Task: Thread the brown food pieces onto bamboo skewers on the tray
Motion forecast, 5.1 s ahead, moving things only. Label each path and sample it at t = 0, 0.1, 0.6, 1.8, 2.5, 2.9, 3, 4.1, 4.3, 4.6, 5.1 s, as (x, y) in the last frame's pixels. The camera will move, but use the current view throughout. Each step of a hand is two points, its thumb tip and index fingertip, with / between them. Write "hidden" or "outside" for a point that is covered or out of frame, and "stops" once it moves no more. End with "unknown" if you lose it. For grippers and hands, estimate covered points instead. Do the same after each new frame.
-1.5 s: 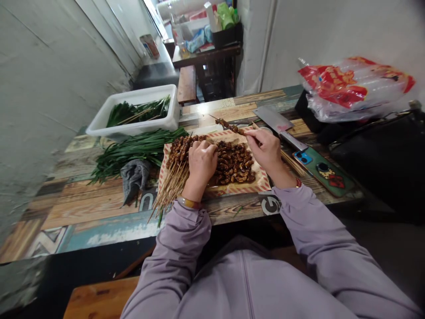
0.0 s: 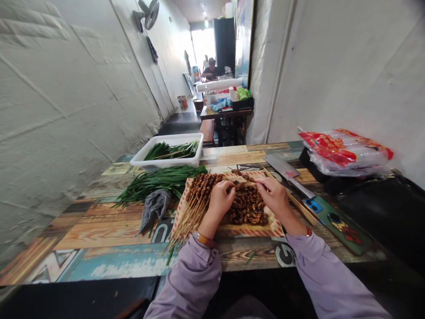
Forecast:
bamboo skewer with brown food pieces: (246, 176) (246, 178) (247, 178) (240, 182) (240, 186) stops
brown food piece: (233, 186) (236, 187) (235, 186) (226, 182) (224, 181) stops
left hand: (233, 188)/(236, 189) (235, 188)/(237, 188) (235, 184)/(233, 182) (224, 177)/(221, 178) (222, 176)/(218, 179) stops
right hand: (258, 184)/(253, 183) (258, 185)/(253, 184) (259, 185)/(254, 185) (256, 188)/(252, 188) (262, 193)/(257, 192) (262, 193)/(257, 191) (262, 193)/(257, 191) (261, 193)/(256, 192) (261, 193)/(255, 192) (260, 194)/(255, 192) (259, 195)/(254, 195)

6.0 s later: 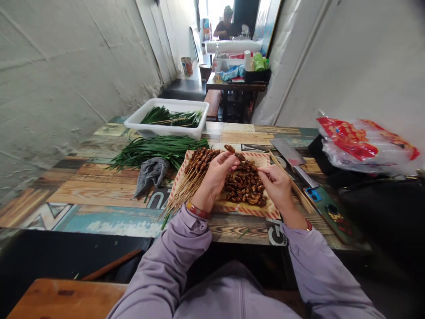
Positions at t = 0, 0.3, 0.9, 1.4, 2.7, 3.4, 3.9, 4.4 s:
left hand: (238, 157)/(235, 155) (246, 164)/(244, 164) (242, 161)/(243, 160) (243, 163)/(243, 163) (235, 157)/(234, 157) (221, 149)/(220, 152) (224, 152)/(220, 152) (225, 154)/(220, 154)

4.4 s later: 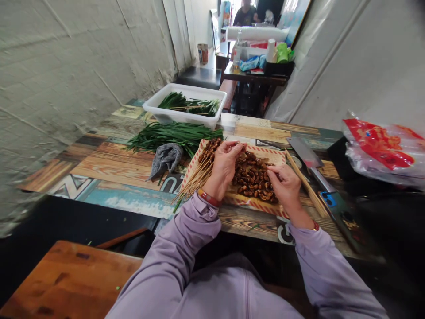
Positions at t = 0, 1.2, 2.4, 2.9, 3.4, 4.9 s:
bamboo skewer with brown food pieces: (254, 157) (253, 158) (259, 149) (287, 139) (271, 144) (237, 160)
brown food piece: hidden hidden (244, 133) (298, 111) (285, 122) hidden
left hand: (244, 145)/(237, 145) (245, 146)/(239, 146) (255, 151)/(249, 145) (278, 184)/(280, 186) (254, 181)/(256, 186) (232, 169)/(229, 168)
right hand: (270, 171)/(266, 171) (269, 171)/(265, 169) (277, 168)/(272, 168) (277, 169)/(275, 167) (272, 172)/(268, 170) (298, 161)/(290, 158)

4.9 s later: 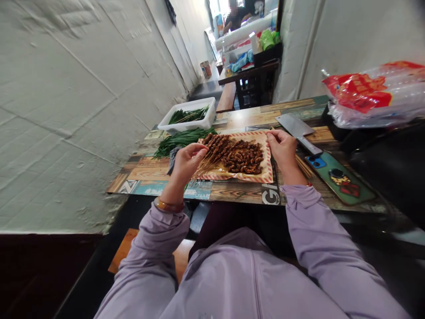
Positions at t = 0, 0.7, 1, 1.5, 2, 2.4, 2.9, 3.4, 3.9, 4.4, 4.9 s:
bundle of bare bamboo skewers: (299, 160) (287, 144) (287, 143) (267, 143) (260, 143) (259, 141) (287, 139) (292, 147) (306, 154) stops
single bamboo skewer: hidden hidden hidden hidden hidden hidden (225, 131) (233, 131) (239, 130) (284, 120) (271, 125)
left hand: (206, 151)/(207, 152) (244, 140)/(245, 142) (240, 139)/(242, 142) (228, 134)/(229, 133) (230, 136)/(231, 137) (224, 135)/(225, 136) (196, 131)/(198, 131) (205, 129)/(209, 133) (211, 132)/(211, 135) (229, 142)/(234, 133) (230, 146)/(236, 135)
right hand: (268, 134)/(265, 134) (282, 144)/(283, 138) (285, 142)/(285, 142) (263, 146)/(263, 140) (262, 147)/(261, 142) (265, 146)/(264, 141) (281, 140)/(280, 135) (281, 142)/(281, 138) (251, 132)/(252, 128) (286, 109)/(280, 121) (273, 113)/(270, 126)

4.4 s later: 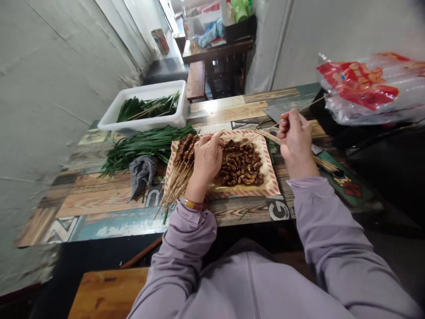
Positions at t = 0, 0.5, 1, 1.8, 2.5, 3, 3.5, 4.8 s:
single bamboo skewer: (290, 118) (277, 126) (278, 128) (279, 127) (280, 128) (278, 126) (277, 128) (276, 146)
left hand: (219, 147)/(225, 134) (219, 152)/(225, 136) (212, 148)/(215, 133) (219, 166)/(220, 149) (225, 146)/(230, 134) (234, 146)/(238, 138) (220, 161)/(226, 148) (241, 162)/(240, 162)
right hand: (294, 104)/(284, 119) (282, 109)/(274, 125) (285, 107)/(275, 123) (295, 103)/(277, 121) (293, 102)/(277, 122) (290, 103)/(275, 121) (288, 105)/(274, 123) (266, 123)/(261, 124)

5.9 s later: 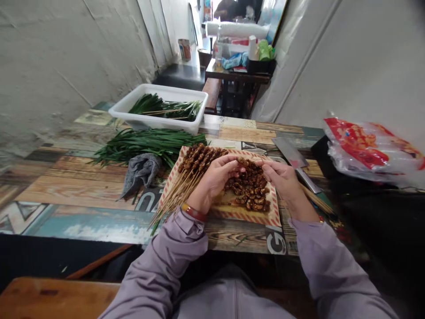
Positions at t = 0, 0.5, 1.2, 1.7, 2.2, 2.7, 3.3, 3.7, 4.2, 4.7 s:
single bamboo skewer: (272, 169) (260, 175) (259, 176) (258, 175) (261, 174) (258, 177) (258, 178) (252, 181) stops
brown food piece: (242, 165) (242, 163) (241, 163) (241, 163) (243, 162) (240, 162) (232, 157) stops
left hand: (242, 162)/(242, 160) (241, 161)/(240, 157) (242, 162)/(242, 158) (243, 163)/(246, 157) (243, 162)/(242, 157) (242, 161)/(242, 155) (234, 156)/(234, 152) (232, 154)/(231, 150) stops
right hand: (262, 167)/(256, 162) (254, 180)/(246, 167) (254, 181)/(245, 168) (254, 180)/(245, 167) (256, 178)/(247, 165) (254, 180)/(244, 167) (255, 181)/(244, 168) (252, 186)/(241, 171) stops

